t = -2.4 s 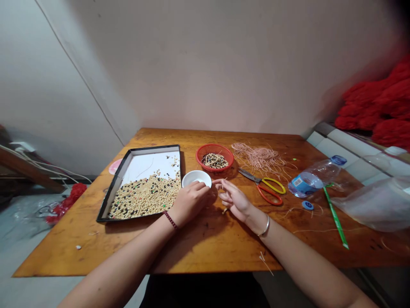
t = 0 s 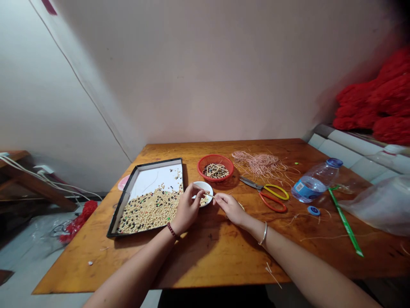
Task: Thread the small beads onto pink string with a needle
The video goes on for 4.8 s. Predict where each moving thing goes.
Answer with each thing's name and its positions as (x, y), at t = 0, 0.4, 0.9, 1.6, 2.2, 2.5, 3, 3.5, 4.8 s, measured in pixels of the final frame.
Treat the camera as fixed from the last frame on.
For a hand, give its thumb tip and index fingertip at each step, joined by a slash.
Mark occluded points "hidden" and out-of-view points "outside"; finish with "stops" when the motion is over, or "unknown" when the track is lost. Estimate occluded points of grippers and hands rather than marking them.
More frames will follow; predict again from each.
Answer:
pink string with small beads: (240, 205) (240, 204) (240, 205) (225, 216) (227, 218) (241, 206) (226, 216) (229, 215) (222, 211)
left hand: (205, 191)/(204, 194) (203, 190)/(202, 193) (203, 190)/(202, 192) (202, 190)/(202, 192) (204, 191)/(203, 192) (204, 191)/(203, 192) (202, 189)/(201, 191) (197, 186)/(196, 188) (203, 189)/(202, 190)

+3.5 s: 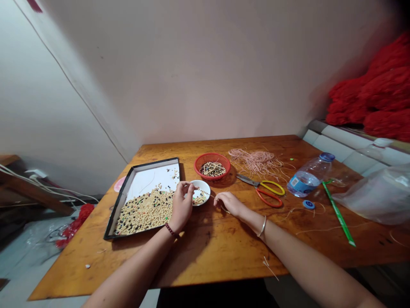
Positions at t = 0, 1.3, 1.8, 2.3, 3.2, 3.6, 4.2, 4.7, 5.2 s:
pink string with small beads: (227, 212) (219, 209) (217, 203) (217, 203) (218, 209) stops
left hand: (194, 185)/(193, 187) (199, 188)/(199, 189) stops
right hand: (217, 196)/(215, 206) (210, 196)/(210, 200) (213, 195)/(213, 201) (215, 195)/(214, 201) (211, 196)/(208, 198) (217, 199)/(215, 206) (210, 197)/(210, 199) (216, 198)/(212, 200) (213, 198)/(212, 202)

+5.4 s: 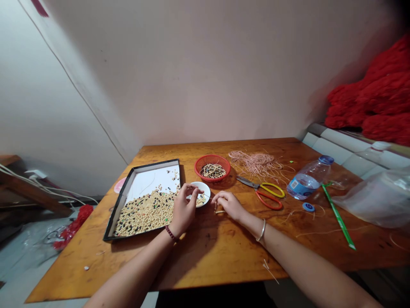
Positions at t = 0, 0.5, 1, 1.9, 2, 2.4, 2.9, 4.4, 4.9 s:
pink string with small beads: (219, 211) (218, 211) (221, 212) (219, 211) (218, 212) (219, 211) (228, 216) (231, 218) (231, 220)
left hand: (199, 189)/(198, 191) (207, 196)/(207, 197) (197, 188)/(196, 190) (203, 192)/(202, 193) (202, 191)/(201, 192) (197, 188)/(196, 189) stops
right hand: (217, 200)/(212, 204) (210, 200)/(210, 202) (213, 200)/(211, 203) (211, 199)/(210, 201) (211, 200)/(211, 204) (212, 202)/(212, 204) (213, 205)/(213, 207) (213, 208)/(212, 211) (212, 209)/(211, 212)

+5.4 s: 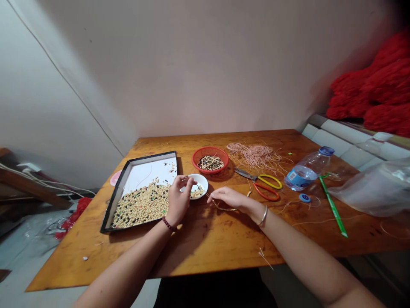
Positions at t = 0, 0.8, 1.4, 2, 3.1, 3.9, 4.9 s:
pink string with small beads: (228, 210) (229, 209) (230, 206) (229, 205) (232, 204) (220, 203) (219, 207)
left hand: (193, 179)/(192, 180) (195, 179)/(194, 179) (199, 186)/(199, 187) (207, 191)/(207, 193) (206, 191)/(202, 193) (208, 194)/(208, 194) (207, 192)/(208, 191)
right hand: (208, 195)/(207, 204) (207, 197)/(207, 200) (209, 187)/(210, 191) (208, 188)/(209, 193) (253, 183)/(255, 182) (216, 188)/(219, 189) (207, 198)/(211, 205)

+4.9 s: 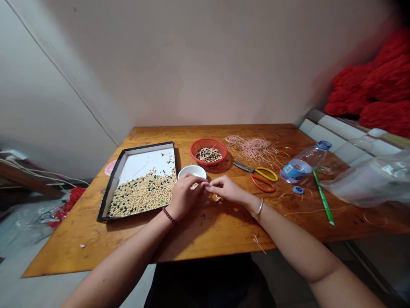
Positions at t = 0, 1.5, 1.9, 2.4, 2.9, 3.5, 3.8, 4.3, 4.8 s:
pink string with small beads: (217, 198) (217, 197) (216, 200) (216, 195) (218, 198) (216, 199) (215, 199) (212, 198) (219, 190)
left hand: (205, 183)/(205, 183) (213, 190)/(211, 192) (213, 191)/(209, 185) (208, 184)/(209, 183) (212, 188)/(213, 190) (213, 189)/(212, 191) (211, 186)/(205, 186) (210, 184)/(210, 183) (207, 181)/(206, 179)
right hand: (205, 189)/(209, 196) (211, 179)/(208, 184) (211, 178)/(208, 183) (212, 177)/(208, 178) (212, 179)/(209, 182) (212, 178)/(209, 180) (211, 178)/(207, 181) (211, 178)/(208, 181) (213, 172)/(207, 175)

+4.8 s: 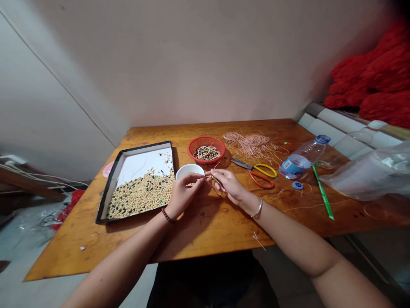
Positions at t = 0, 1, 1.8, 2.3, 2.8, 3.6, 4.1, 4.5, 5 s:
pink string with small beads: (217, 188) (212, 189) (212, 188) (212, 188) (212, 188) (207, 177) (208, 177) (207, 173) (201, 192)
left hand: (205, 179)/(204, 178) (200, 178)/(200, 184) (199, 178)/(199, 184) (199, 178)/(199, 184) (199, 175)/(196, 179) (201, 179)/(202, 181) (201, 179)/(201, 184) (198, 175)/(198, 180) (198, 178)/(197, 183)
right hand: (210, 171)/(205, 174) (211, 171)/(207, 176) (214, 168)/(210, 174) (215, 168)/(211, 174) (213, 170)/(208, 173) (218, 163)/(213, 168) (220, 164)/(216, 169) (217, 163)/(212, 168) (210, 172)/(208, 180)

